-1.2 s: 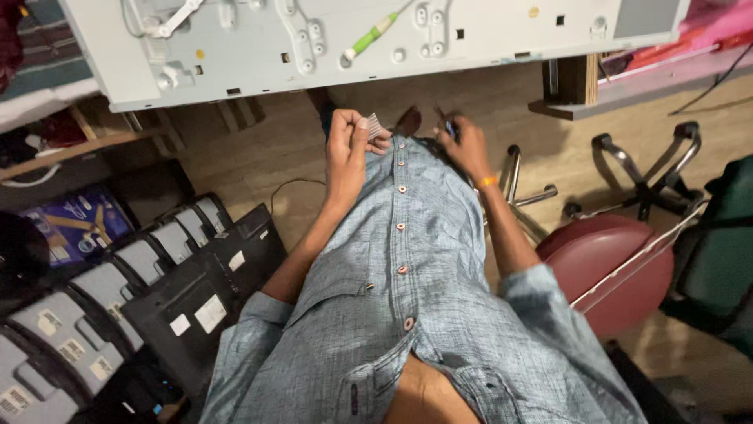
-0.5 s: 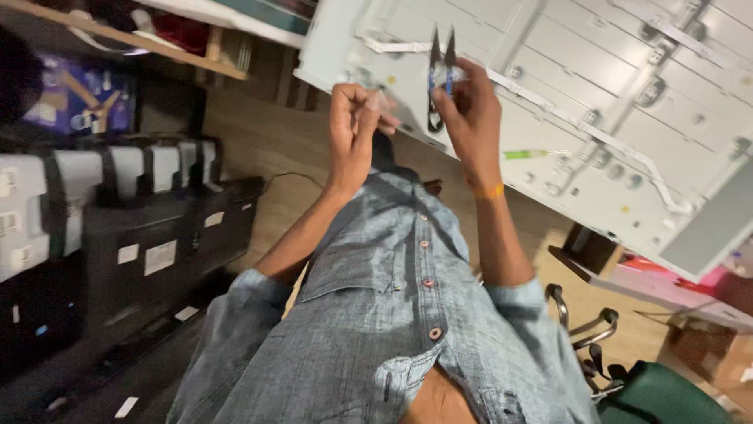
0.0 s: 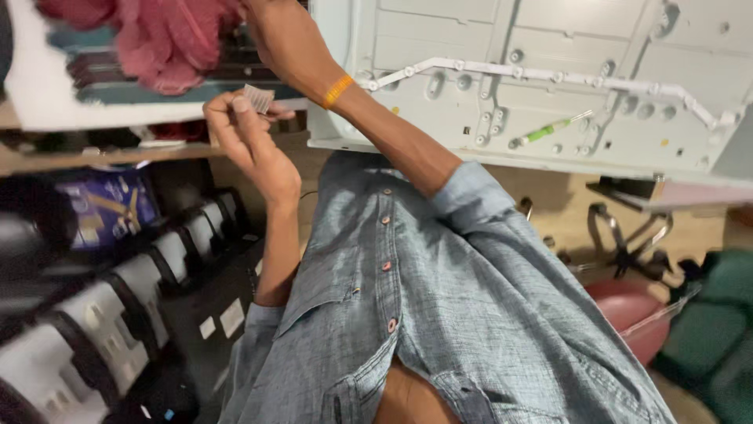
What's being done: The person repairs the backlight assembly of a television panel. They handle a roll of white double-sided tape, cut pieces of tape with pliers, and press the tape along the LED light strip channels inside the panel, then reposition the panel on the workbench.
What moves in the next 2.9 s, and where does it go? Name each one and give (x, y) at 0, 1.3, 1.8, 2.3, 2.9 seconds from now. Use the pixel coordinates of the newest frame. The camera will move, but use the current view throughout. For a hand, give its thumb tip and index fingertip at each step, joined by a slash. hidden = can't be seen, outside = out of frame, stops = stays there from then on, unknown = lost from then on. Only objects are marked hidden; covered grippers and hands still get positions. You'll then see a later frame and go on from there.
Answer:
small piece of double-sided tape: (259, 99) (585, 124) hidden hidden hidden
left hand: (236, 102)/(245, 96) (485, 104)/(504, 78) (493, 98)/(507, 75) (487, 102)/(514, 75) (455, 78)/(464, 54)
right hand: (246, 10)/outside (592, 127)/(605, 123) (599, 84)/(597, 96) (581, 74)/(591, 85) (647, 96)/(648, 100)

